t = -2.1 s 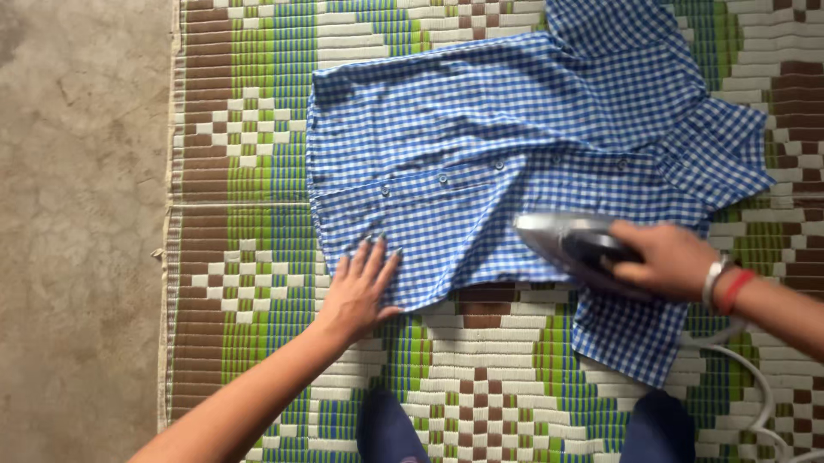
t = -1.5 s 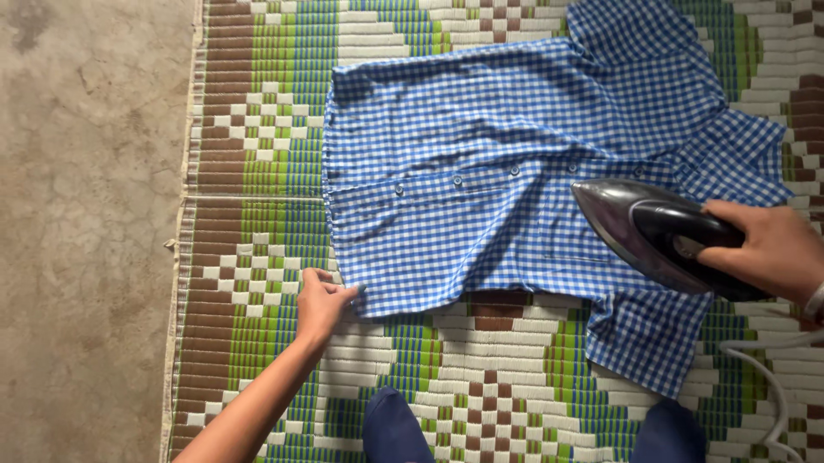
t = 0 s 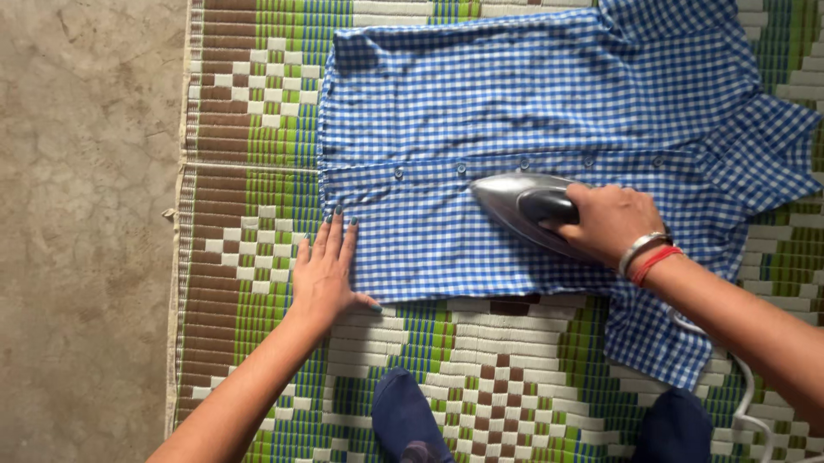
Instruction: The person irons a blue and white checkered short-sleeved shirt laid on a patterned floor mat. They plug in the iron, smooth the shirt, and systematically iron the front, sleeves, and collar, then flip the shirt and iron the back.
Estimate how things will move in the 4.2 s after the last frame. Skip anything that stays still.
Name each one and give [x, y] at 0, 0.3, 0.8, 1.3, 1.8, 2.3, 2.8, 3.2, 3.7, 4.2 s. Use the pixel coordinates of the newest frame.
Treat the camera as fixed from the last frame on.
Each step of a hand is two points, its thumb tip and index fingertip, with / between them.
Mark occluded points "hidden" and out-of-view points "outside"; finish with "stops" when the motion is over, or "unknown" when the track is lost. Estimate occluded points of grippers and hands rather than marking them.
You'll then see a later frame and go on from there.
silver and black clothes iron: [541, 212] [519, 235] [485, 237] [431, 255] [397, 275] [405, 292] [429, 284] [522, 239] [543, 247] [609, 230]
left hand: [377, 309]/[350, 221] [365, 291]/[349, 219] [357, 305]/[332, 220] [337, 314]/[321, 223] [342, 311]/[295, 225] [313, 321]/[300, 236] [302, 326]/[300, 240] [401, 296]/[380, 227] [392, 316]/[381, 229] [389, 311]/[375, 225]
right hand: [547, 229]/[564, 217] [531, 246]/[545, 230] [478, 256]/[495, 243] [432, 271]/[444, 260] [399, 278]/[408, 271] [407, 302]/[408, 296] [428, 308]/[442, 287] [532, 267]/[542, 240] [552, 267]/[571, 254] [614, 255]/[632, 242]

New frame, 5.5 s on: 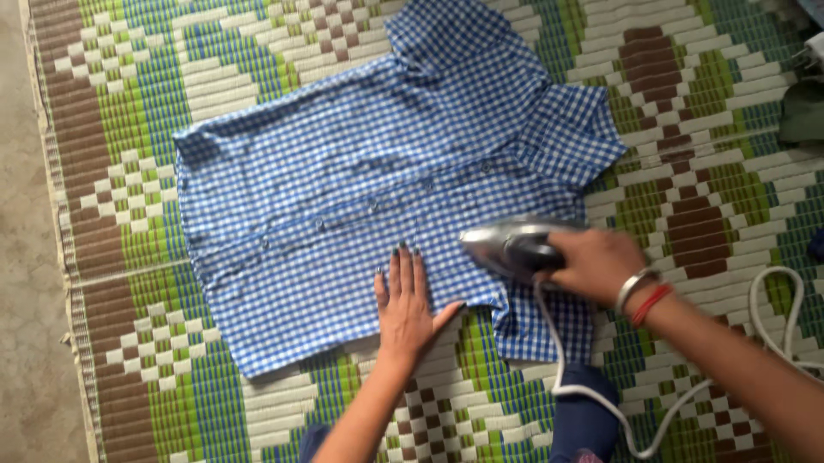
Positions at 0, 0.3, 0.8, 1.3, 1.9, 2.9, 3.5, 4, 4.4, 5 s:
silver and black clothes iron: [528, 250] [531, 230] [564, 214] [444, 112] [443, 74] [555, 143] [566, 129] [557, 113] [418, 207] [216, 225]
white power cord: [605, 405] [605, 405] [605, 405] [605, 405] [605, 405] [605, 405] [605, 405] [537, 343] [352, 416] [295, 395]
left hand: [463, 301]/[413, 253] [463, 307]/[414, 261] [438, 275]/[390, 241] [363, 224]/[317, 204] [359, 218]/[314, 195] [356, 227]/[315, 201] [396, 231]/[345, 206] [562, 358]/[558, 363] [343, 445]/[349, 452] [211, 265]/[188, 242]
right hand: [540, 278]/[554, 252] [547, 246]/[558, 226] [569, 213]/[575, 204] [448, 67]/[469, 57] [439, 44]/[445, 13] [572, 137]/[587, 132] [569, 120]/[592, 111] [573, 55]/[576, 66] [406, 183]/[420, 191] [204, 218]/[210, 177]

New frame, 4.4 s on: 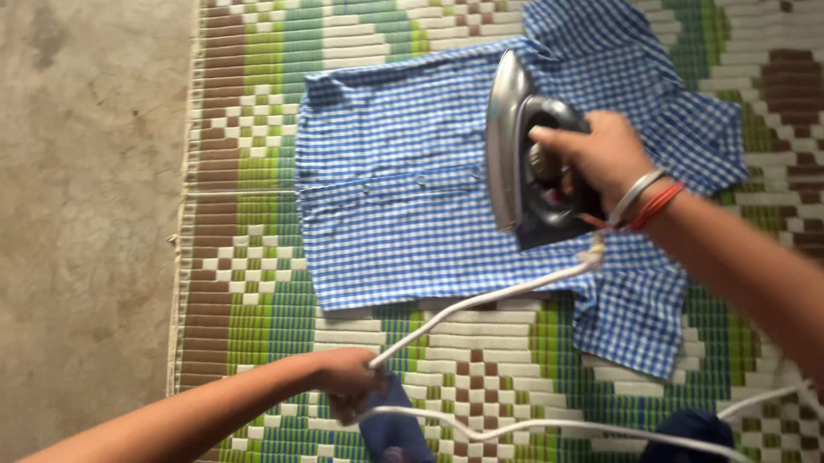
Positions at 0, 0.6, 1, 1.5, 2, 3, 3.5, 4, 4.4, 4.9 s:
silver and black clothes iron: [538, 161] [324, 138] [313, 111] [283, 114] [276, 133] [296, 109] [299, 115] [375, 159] [393, 227] [393, 230]
white power cord: [386, 360] [339, 324] [339, 324] [339, 324] [339, 324] [339, 324] [339, 324] [362, 262] [333, 331] [333, 331]
left hand: [372, 383]/[375, 392] [300, 181]/[286, 154] [307, 184]/[280, 157] [301, 190]/[266, 166] [269, 188]/[228, 176] [269, 194]/[228, 178] [277, 193]/[235, 176] [400, 265]/[405, 255] [332, 272]/[327, 266] [332, 282]/[311, 253]
right hand: [537, 134]/[544, 148] [326, 126]/[340, 92] [309, 101]/[312, 71] [290, 111]/[278, 83] [299, 142]/[304, 111] [312, 109]/[328, 83] [306, 112]/[322, 90] [396, 154]/[413, 144] [424, 238]/[438, 225] [418, 246]/[422, 242]

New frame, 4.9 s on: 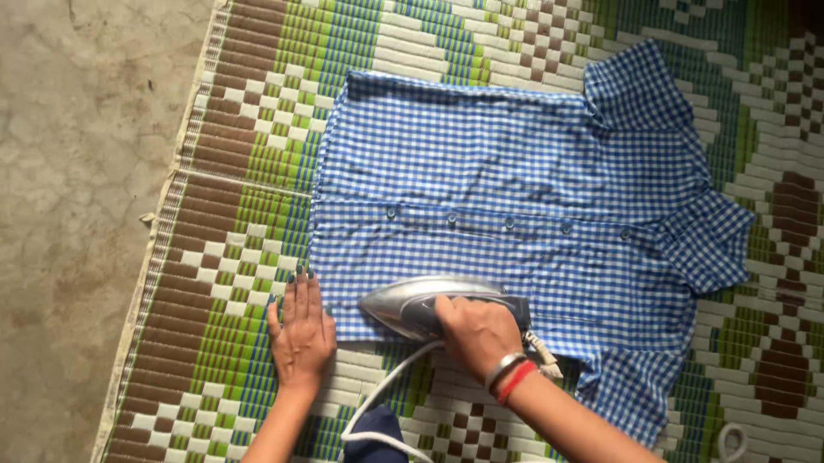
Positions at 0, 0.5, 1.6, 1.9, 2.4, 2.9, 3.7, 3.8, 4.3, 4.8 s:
silver and black clothes iron: [435, 310] [434, 322] [538, 324] [582, 299] [782, 330] outside [817, 385] stops
white power cord: [360, 418] [360, 418] [360, 418] [360, 418] [360, 418] [589, 376] [671, 414] [688, 423] [742, 452] outside
left hand: [329, 315]/[313, 278] [321, 326]/[307, 288] [353, 297]/[337, 257] [355, 290]/[340, 249] [445, 276]/[451, 227] [566, 345]/[542, 330] [643, 372]/[641, 373] [661, 381]/[656, 378] [743, 446]/[735, 432] [667, 456]/[679, 433]
right hand: [443, 314]/[448, 310] [443, 324]/[451, 320] [556, 339]/[579, 339] [603, 308]/[620, 310] [797, 350]/[811, 343] [812, 419]/outside [607, 440]/[600, 408] [612, 446]/[600, 413] [673, 456]/[649, 435] outside

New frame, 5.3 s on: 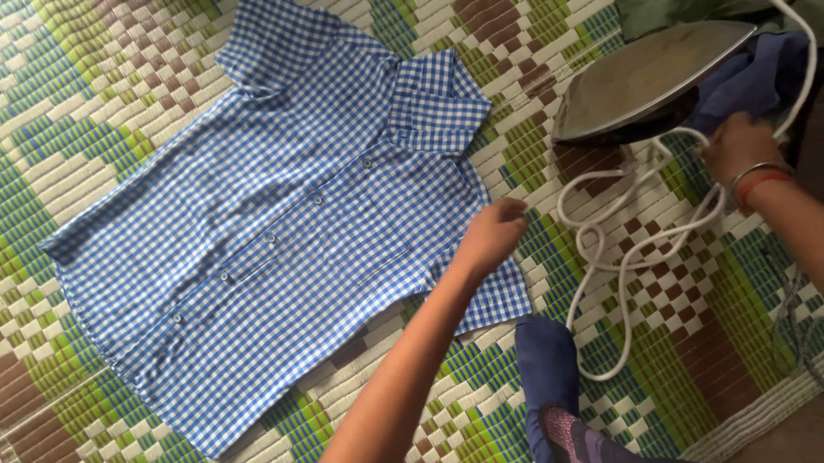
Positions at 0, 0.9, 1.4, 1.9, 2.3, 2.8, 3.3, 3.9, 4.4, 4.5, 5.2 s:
blue and white checkered shirt: [290, 225] [290, 225] [290, 225] [290, 225] [292, 231] [250, 242] [334, 310] [173, 124] [136, 113] [151, 120] [139, 114]
white power cord: [631, 238] [615, 247] stops
left hand: [521, 223]/[521, 206] [294, 341]/[287, 311] [331, 397]/[310, 368] [269, 415]/[268, 395] [253, 398]/[249, 397] [78, 381]/[87, 370] outside outside [82, 346]/[60, 364] [117, 343]/[92, 360] [58, 339]/[61, 333]
right hand: [699, 150]/[726, 143] [534, 209]/[509, 197] [521, 265]/[498, 252] [562, 225]/[524, 240] [535, 225]/[508, 225] [469, 99]/[445, 83] outside outside [386, 87]/[399, 73] [384, 120]/[394, 92] [366, 66]/[353, 66]

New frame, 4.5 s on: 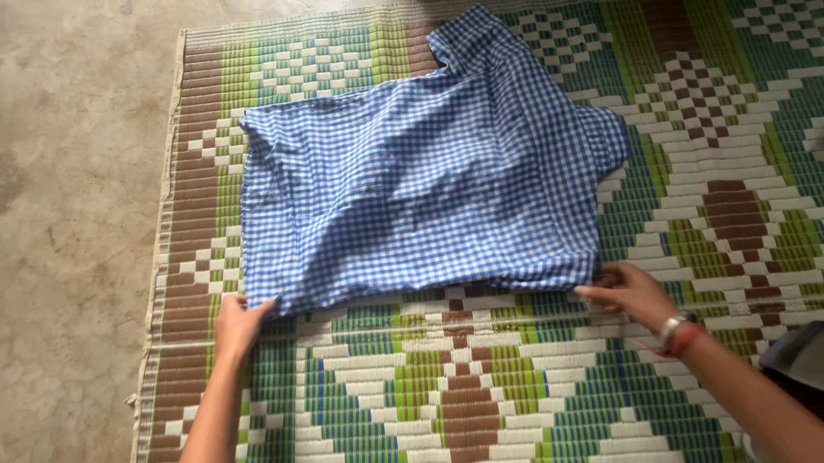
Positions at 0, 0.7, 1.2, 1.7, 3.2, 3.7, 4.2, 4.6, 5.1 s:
blue and white checkered shirt: [431, 190] [433, 180] [425, 191] [457, 259] [461, 251] [467, 270] stops
left hand: [270, 300]/[247, 298] [249, 273]/[252, 269] [262, 302]/[263, 295] [264, 383]/[263, 394] [278, 218]/[263, 201] [308, 205]/[293, 185] [341, 189]/[331, 170] [382, 214]/[369, 186] [375, 242]/[348, 218]
right hand: [583, 286]/[602, 268] [606, 244]/[590, 235] [565, 287]/[564, 295] [628, 413]/[638, 418] unknown

